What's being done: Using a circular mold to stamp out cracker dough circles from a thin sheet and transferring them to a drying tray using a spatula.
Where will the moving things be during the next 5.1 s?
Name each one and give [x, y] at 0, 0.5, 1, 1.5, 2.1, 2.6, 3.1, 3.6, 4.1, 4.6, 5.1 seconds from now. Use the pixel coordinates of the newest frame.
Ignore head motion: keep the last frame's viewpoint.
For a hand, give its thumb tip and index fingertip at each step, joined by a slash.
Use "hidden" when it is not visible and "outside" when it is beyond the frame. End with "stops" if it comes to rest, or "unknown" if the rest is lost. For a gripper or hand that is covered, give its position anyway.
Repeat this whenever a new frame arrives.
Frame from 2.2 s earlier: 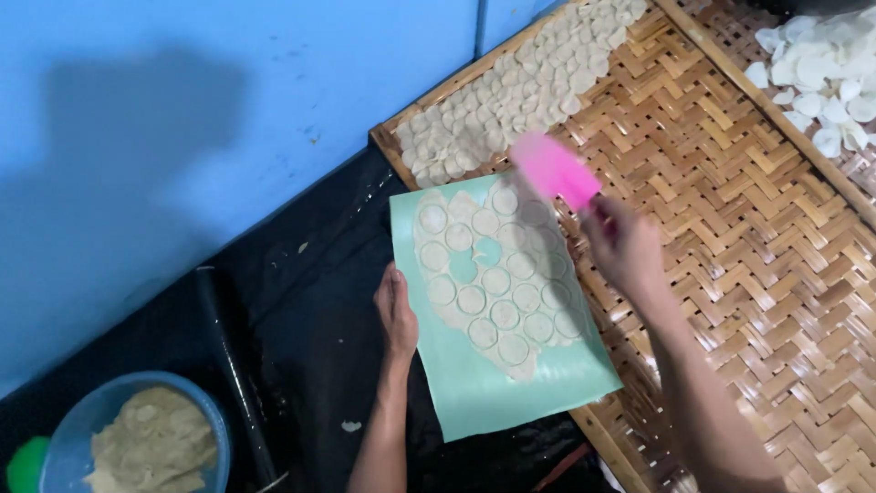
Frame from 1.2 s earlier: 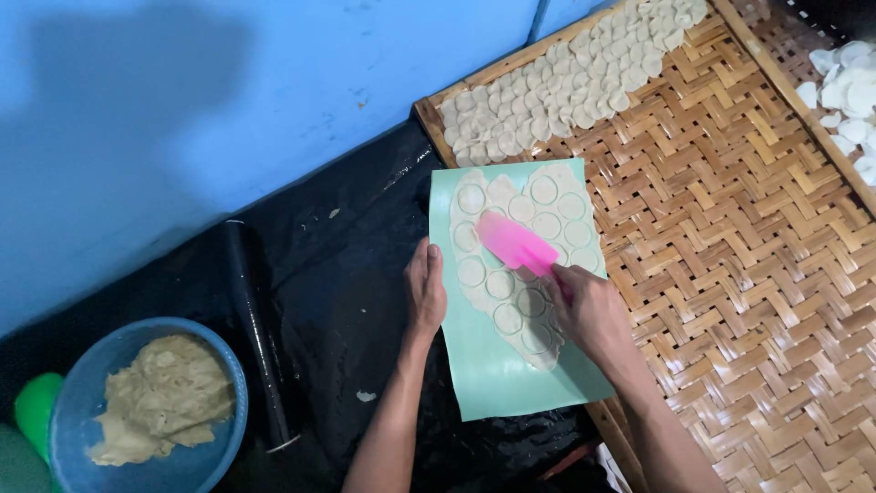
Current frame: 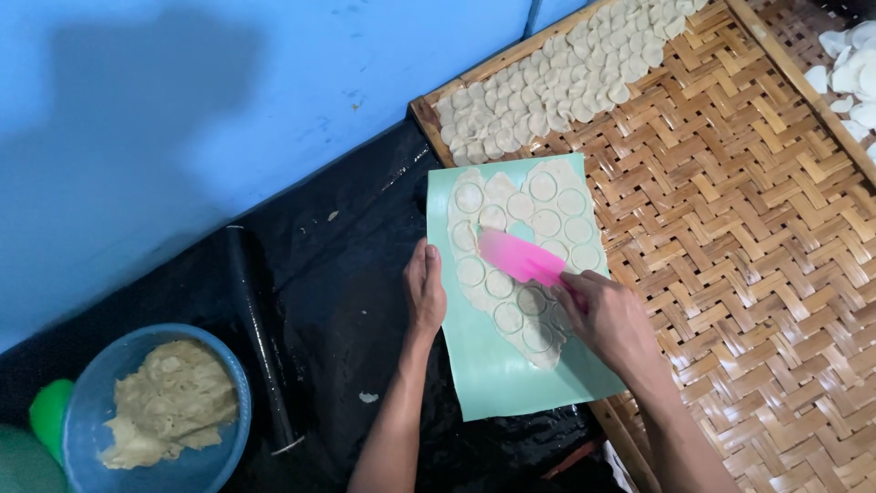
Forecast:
pink spatula: [523, 259] [515, 264] [513, 243] [509, 243] [589, 190] [734, 49] [753, 27] [628, 147] [545, 239] stops
dough circle: [465, 236] [465, 236] [465, 236] [468, 234] [547, 169] [713, 19] [706, 8] stops
right hand: [559, 293]/[563, 280] [558, 295]/[557, 279] [546, 278]/[550, 265] [542, 276]/[544, 267] [612, 231]/[605, 235] [731, 86]/[735, 92] [754, 67]/[754, 70] [656, 193]/[657, 183] [573, 282]/[578, 266] stops

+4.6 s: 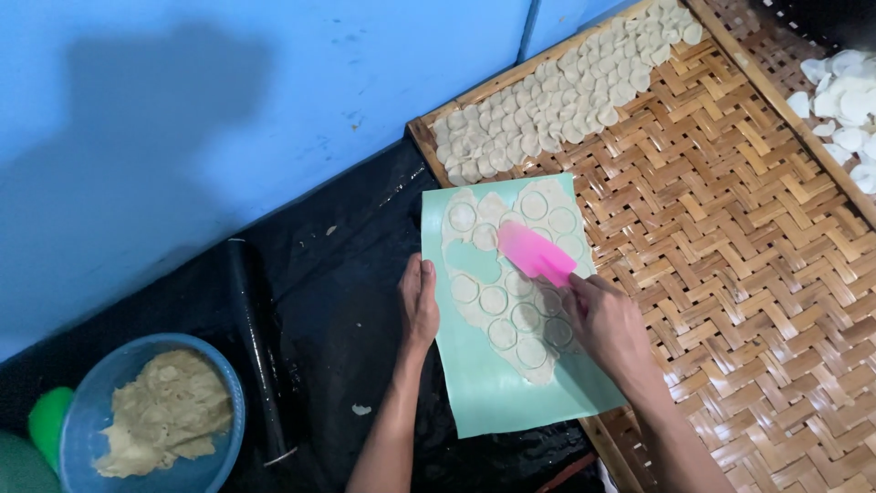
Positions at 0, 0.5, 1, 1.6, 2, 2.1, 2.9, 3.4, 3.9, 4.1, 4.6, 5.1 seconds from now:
pink spatula: [538, 255] [541, 253] [530, 248] [555, 237] [679, 136] [707, 112] [749, 62] [548, 242] [504, 252] [509, 252] [513, 251] [514, 246]
dough circle: [485, 237] [485, 237] [486, 236] [512, 220] [653, 105] [685, 79] [702, 40] stops
right hand: [568, 294]/[571, 280] [568, 293]/[575, 282] [559, 283]/[562, 273] [585, 275]/[583, 265] [687, 181]/[688, 177] [709, 150]/[710, 149] [759, 110]/[770, 96] [583, 281]/[583, 269] [533, 295]/[538, 278] [537, 296]/[541, 279] [536, 289]/[544, 279] [539, 289]/[547, 281]

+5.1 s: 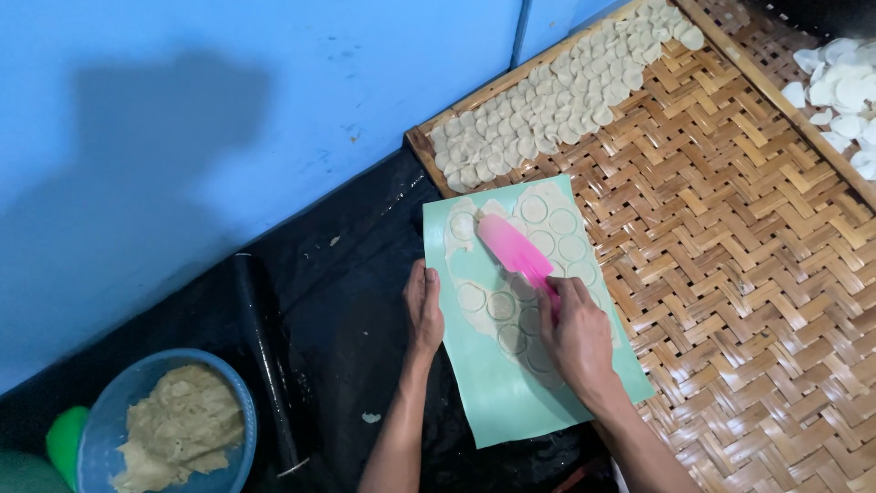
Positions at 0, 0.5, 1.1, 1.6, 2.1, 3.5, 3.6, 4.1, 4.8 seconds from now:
pink spatula: [516, 251] [507, 243] [552, 214] [707, 83] [702, 66] [522, 287] [525, 283] [518, 287] [511, 295]
dough circle: [463, 226] [463, 226] [512, 193] [686, 58] [683, 44] hidden hidden hidden hidden
right hand: [543, 292]/[550, 283] [537, 280]/[541, 270] [575, 258]/[570, 256] [707, 118]/[713, 118] [704, 99]/[707, 101] [559, 324]/[562, 309] [560, 321]/[563, 309] [555, 322]/[557, 310] [551, 325]/[551, 314]

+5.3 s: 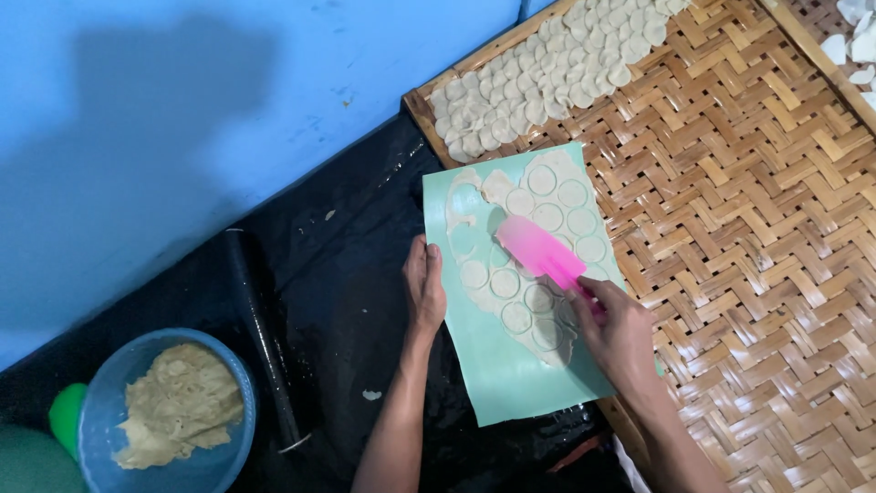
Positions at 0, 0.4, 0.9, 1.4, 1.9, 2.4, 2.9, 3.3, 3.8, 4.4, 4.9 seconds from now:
pink spatula: [541, 252] [558, 243] [530, 274] [527, 273] [519, 270] [543, 253] [736, 49] [737, 12] outside [564, 255] [557, 287]
dough circle: [474, 274] [474, 274] [474, 274] [474, 274] [474, 274] [497, 243] [707, 22] outside hidden hidden hidden
right hand: [575, 294]/[581, 282] [589, 288]/[596, 276] [570, 314]/[573, 297] [563, 309]/[566, 293] [556, 307]/[558, 289] [583, 290]/[577, 280] [737, 94]/[742, 92] [739, 51]/[746, 55] [766, 69]/[781, 39] [598, 302]/[606, 286] [589, 331]/[598, 314]

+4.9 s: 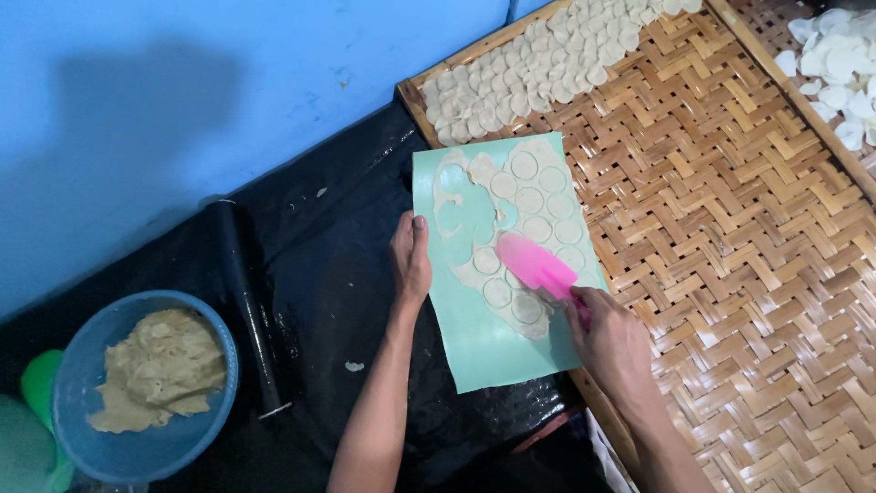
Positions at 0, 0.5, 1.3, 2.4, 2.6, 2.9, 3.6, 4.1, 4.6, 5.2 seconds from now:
pink spatula: [538, 267] [526, 274] [609, 185] [692, 56] [702, 59] [598, 186] [597, 256] [587, 253] [601, 224] [697, 69]
green mat with dough sheet: [509, 262] [507, 263] [517, 269] [521, 272] [522, 274] [520, 267] [520, 270] stops
dough circle: [486, 259] [484, 262] [578, 157] [673, 31] [679, 30] hidden hidden hidden hidden hidden
dough circle: [537, 230] [537, 230] [537, 230] [537, 230] [537, 230] [537, 230] [537, 230] [545, 236] [570, 199] [673, 43]
right hand: [567, 307]/[575, 293] [564, 308]/[565, 296] [628, 229]/[623, 229] [698, 89]/[705, 90] [706, 104]/[715, 98] [630, 228]/[638, 214] [626, 296]/[630, 288] [616, 295]/[620, 285] [626, 271]/[616, 268] [700, 106]/[697, 112]

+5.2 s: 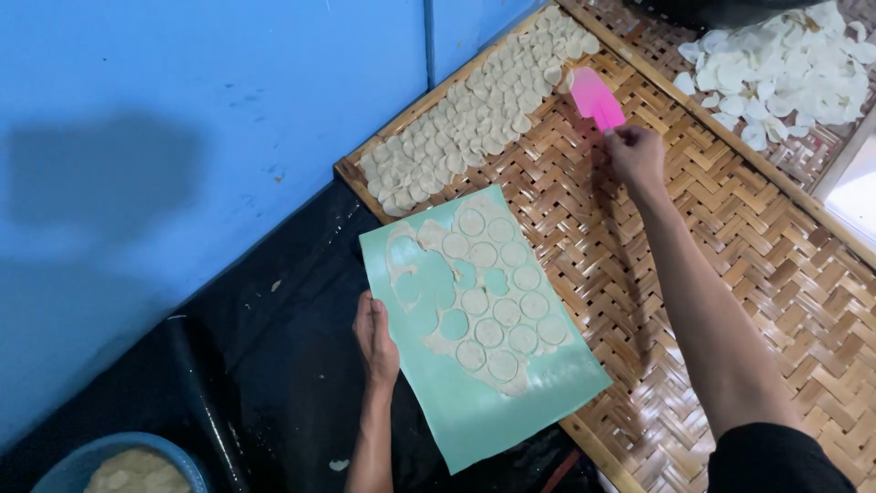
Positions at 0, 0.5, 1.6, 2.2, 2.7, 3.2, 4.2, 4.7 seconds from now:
pink spatula: [597, 100] [593, 75] [538, 264] [528, 262] [516, 257] [533, 226] [600, 71] [614, 60]
dough circle: [569, 82] [571, 57] hidden hidden hidden hidden hidden hidden
dough circle: [483, 255] [483, 255] [483, 255] [483, 255] [481, 242] [499, 207] [576, 54] hidden
right hand: [608, 132]/[607, 136] [602, 103]/[603, 108] [569, 301]/[575, 288] [557, 295]/[561, 288] [549, 295]/[545, 291] [561, 261]/[556, 257] [608, 98]/[612, 101] [627, 111]/[633, 97]

